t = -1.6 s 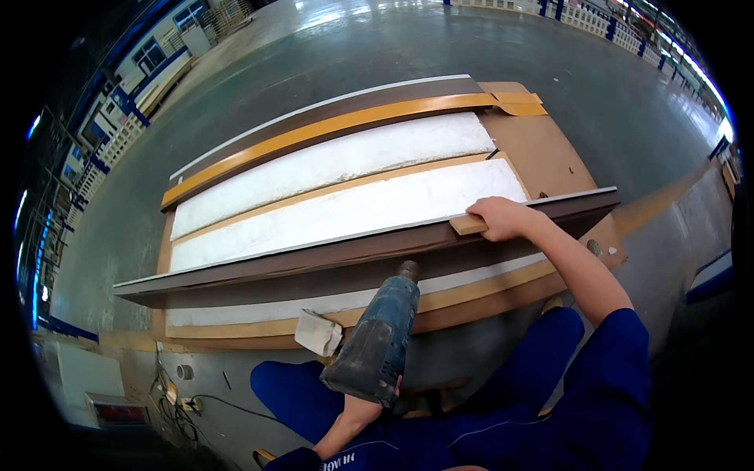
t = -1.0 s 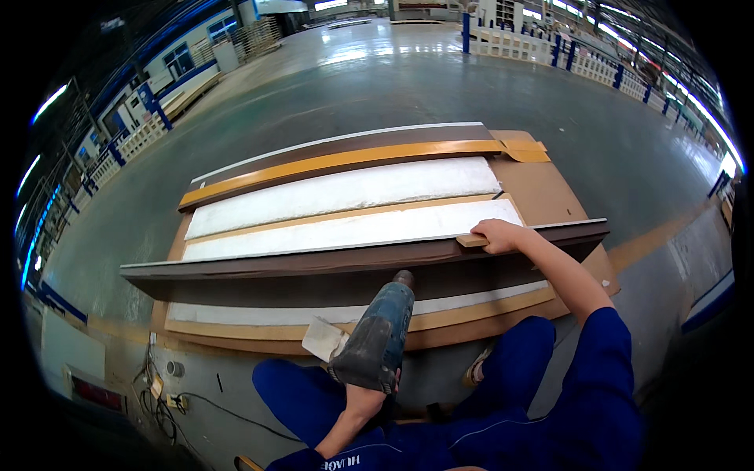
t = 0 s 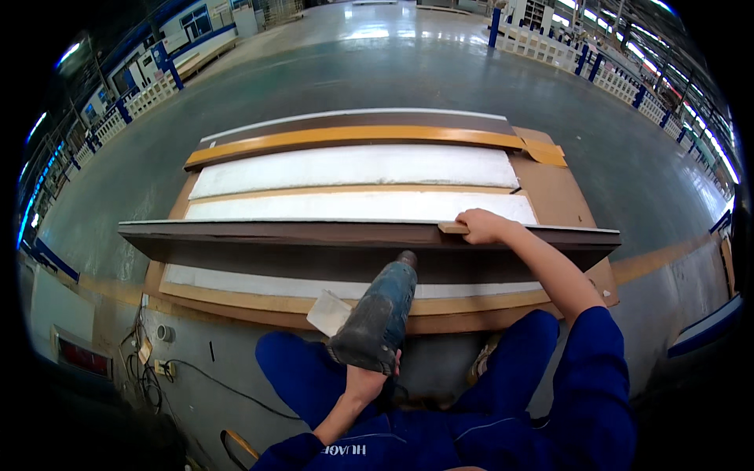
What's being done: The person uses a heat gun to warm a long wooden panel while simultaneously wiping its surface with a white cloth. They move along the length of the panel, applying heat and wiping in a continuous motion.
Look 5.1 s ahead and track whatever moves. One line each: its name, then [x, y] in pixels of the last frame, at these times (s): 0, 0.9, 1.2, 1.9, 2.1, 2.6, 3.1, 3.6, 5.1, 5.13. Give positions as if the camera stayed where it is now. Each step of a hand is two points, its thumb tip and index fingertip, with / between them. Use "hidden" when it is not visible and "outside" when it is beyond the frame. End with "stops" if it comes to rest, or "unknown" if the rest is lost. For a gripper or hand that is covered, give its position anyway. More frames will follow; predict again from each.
blue heat gun: [377, 316] [343, 300] [338, 297] [321, 296] [303, 289] [288, 298] [280, 295] [249, 281] [221, 285] [219, 285]
small wooden block: [455, 227] [422, 227] [424, 226] [402, 229] [378, 229] [367, 229] [374, 238] [362, 234] [331, 225] [325, 226]
left hand: [398, 356]/[393, 348] [368, 334]/[364, 328] [368, 335]/[362, 332] [349, 354]/[349, 330] [328, 345]/[325, 316] [317, 336]/[311, 327] [300, 335]/[295, 322] [256, 321]/[255, 310] [231, 324]/[229, 318] [229, 324]/[228, 318]
right hand: [466, 237]/[462, 228] [438, 235]/[434, 228] [439, 235]/[435, 225] [417, 236]/[416, 229] [393, 237]/[393, 230] [385, 236]/[386, 230] [391, 245]/[388, 235] [378, 239]/[377, 234] [342, 235]/[336, 222] [335, 235]/[332, 223]

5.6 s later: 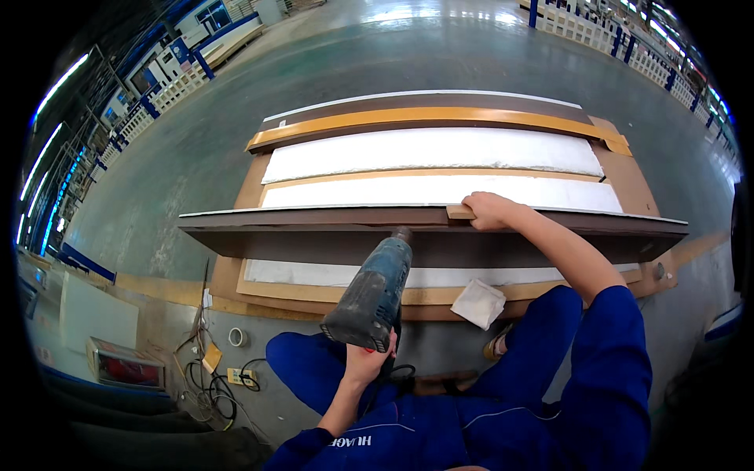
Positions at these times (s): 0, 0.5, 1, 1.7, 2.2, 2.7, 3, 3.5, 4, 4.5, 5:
blue heat gun: [372, 293] [357, 295] [343, 289] [303, 287] [285, 281] [272, 277] [272, 278] [270, 276] [256, 278] [244, 279] [240, 282]
small wooden block: [462, 212] [435, 211] [436, 213] [432, 226] [435, 216] [410, 213] [416, 213] [384, 214] [350, 215] [355, 213] [328, 216]
left hand: [395, 337]/[390, 330] [382, 338]/[377, 332] [368, 330]/[363, 320] [312, 327]/[312, 321] [293, 322]/[291, 313] [284, 317]/[283, 305] [285, 317]/[284, 309] [282, 317]/[280, 307] [269, 317]/[267, 307] [259, 316]/[257, 302] [255, 318]/[255, 312]
right hand: [474, 221]/[470, 212] [449, 221]/[444, 209] [449, 222]/[446, 211] [442, 236]/[437, 217] [443, 225]/[440, 213] [421, 223]/[419, 212] [422, 224]/[419, 207] [395, 224]/[398, 213] [362, 224]/[368, 214] [362, 221]/[369, 212] [336, 223]/[343, 213]

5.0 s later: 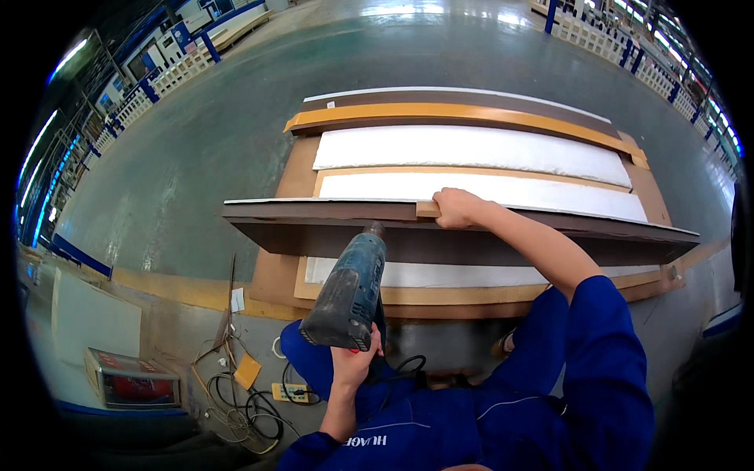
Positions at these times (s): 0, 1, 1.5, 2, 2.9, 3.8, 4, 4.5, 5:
blue heat gun: [349, 290] [333, 291] [314, 280] [280, 267] [283, 277] [253, 275] [249, 273] [233, 269] [233, 264]
small wooden block: [429, 210] [407, 203] [419, 214] [389, 208] [379, 206] [344, 206] [346, 208] [323, 203] [312, 203]
left hand: [377, 333]/[374, 325] [367, 330]/[360, 322] [330, 322]/[325, 314] [288, 309]/[285, 301] [289, 318]/[286, 307] [265, 311]/[265, 306] [261, 309]/[261, 302] [250, 304]/[247, 300] [248, 297]/[248, 295]
right hand: [441, 218]/[443, 208] [422, 211]/[425, 201] [434, 222]/[432, 210] [404, 218]/[404, 209] [391, 214]/[391, 205] [353, 212]/[355, 202] [356, 213]/[358, 203] [332, 210]/[336, 202] [321, 210]/[325, 203]

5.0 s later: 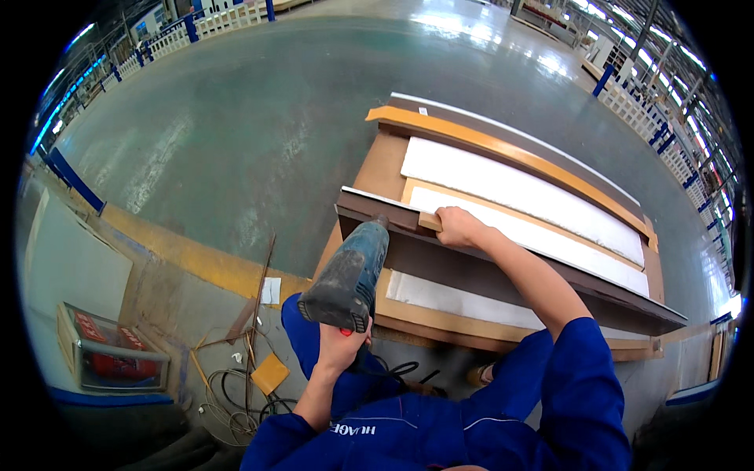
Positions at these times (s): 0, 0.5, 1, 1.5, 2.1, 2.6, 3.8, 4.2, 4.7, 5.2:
blue heat gun: [349, 274] [320, 272] [319, 265] [317, 268] [313, 258] [307, 262] [285, 272] [275, 282] [300, 298] [333, 300]
small wooden block: [430, 221] [399, 213] [401, 212] [371, 202] [370, 201] [348, 194] [345, 185] [473, 307] [459, 318] [467, 312]
left hand: [368, 320]/[365, 316] [346, 312]/[342, 307] [344, 306]/[342, 304] [339, 308]/[334, 305] [336, 297]/[332, 294] [329, 298]/[328, 298] [307, 299]/[304, 285] [291, 314]/[292, 297] [313, 352]/[316, 323] [335, 357]/[341, 334]
right hand: [442, 233]/[442, 225] [417, 222]/[417, 214] [421, 221]/[419, 216] [389, 212]/[396, 207] [389, 211]/[394, 205] [368, 204]/[375, 200] [363, 191]/[369, 188] [463, 298]/[454, 298] [452, 315]/[448, 312] [454, 311]/[448, 308]

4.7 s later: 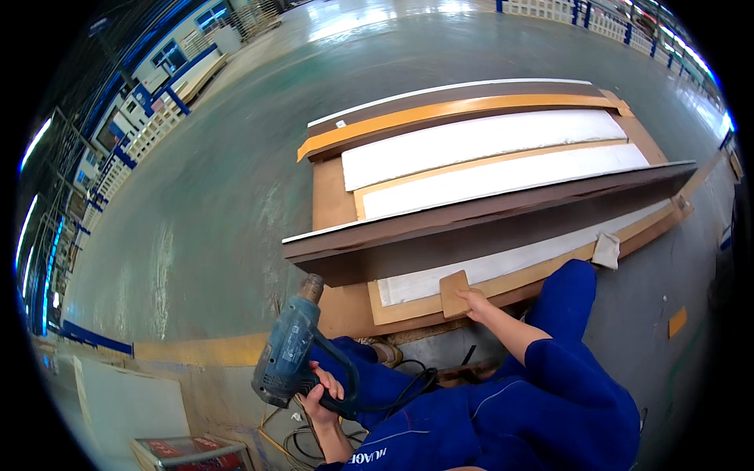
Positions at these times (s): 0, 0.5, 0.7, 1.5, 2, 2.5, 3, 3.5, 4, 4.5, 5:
blue heat gun: [289, 349] [315, 338] [329, 318] [364, 313] [367, 315] [370, 307] [385, 304] [360, 300] [342, 317] [335, 327] [334, 326]
small wooden block: [456, 293] [469, 280] [471, 280] [489, 297] [493, 306] stops
white cloth: [607, 250] [607, 250] [607, 250] [607, 250] [607, 250] [607, 250] [607, 250] [605, 250] [604, 193] [517, 196] [448, 209]
left hand: [319, 388]/[314, 362] [339, 384]/[340, 362] [350, 370]/[349, 346] [379, 369]/[373, 334] [384, 369]/[378, 337] [386, 362]/[377, 329] [407, 360]/[394, 326] [394, 356]/[376, 323] [372, 365]/[363, 334] [364, 369]/[357, 342] [360, 362]/[358, 352]
right hand: [457, 289]/[454, 289] [463, 284]/[457, 283] [457, 289]/[450, 290] [475, 309]/[467, 312] [478, 316]/[472, 319] [529, 295]/[526, 299] [568, 264]/[572, 265] [609, 243]/[612, 246] [613, 194]/[614, 193] [515, 219]/[509, 196] [473, 237]/[454, 216]

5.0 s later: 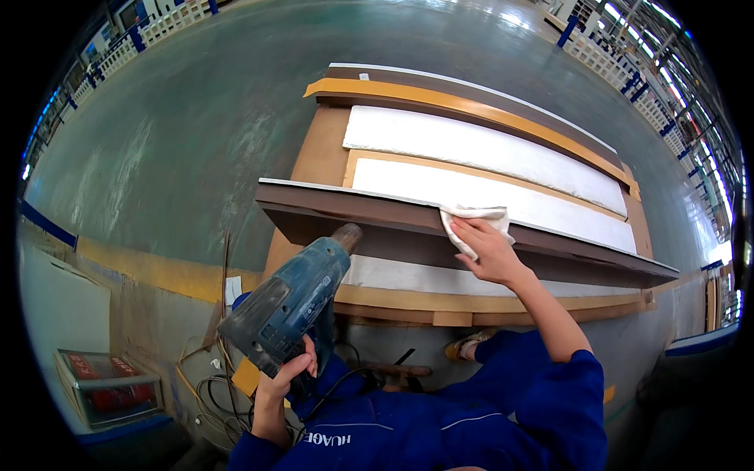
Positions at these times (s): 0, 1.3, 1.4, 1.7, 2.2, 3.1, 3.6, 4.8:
blue heat gun: [290, 303] [228, 283] [227, 283] [221, 281] [217, 281] [278, 279] [285, 299] [277, 304]
white cloth: [474, 227] [316, 195] [314, 196] [295, 193] [294, 190] [541, 249] [548, 321] [551, 318]
left hand: [308, 354]/[308, 340] [253, 328]/[250, 299] [251, 327]/[248, 299] [246, 325]/[242, 298] [238, 320]/[236, 295] [303, 341]/[298, 304] [308, 372]/[301, 325] [301, 376]/[293, 330]
right hand: [465, 254]/[456, 225] [353, 229]/[331, 203] [349, 229]/[328, 202] [329, 221]/[305, 199] [304, 219]/[288, 195] [509, 268]/[502, 241] [536, 282]/[541, 291] [546, 291]/[540, 285]

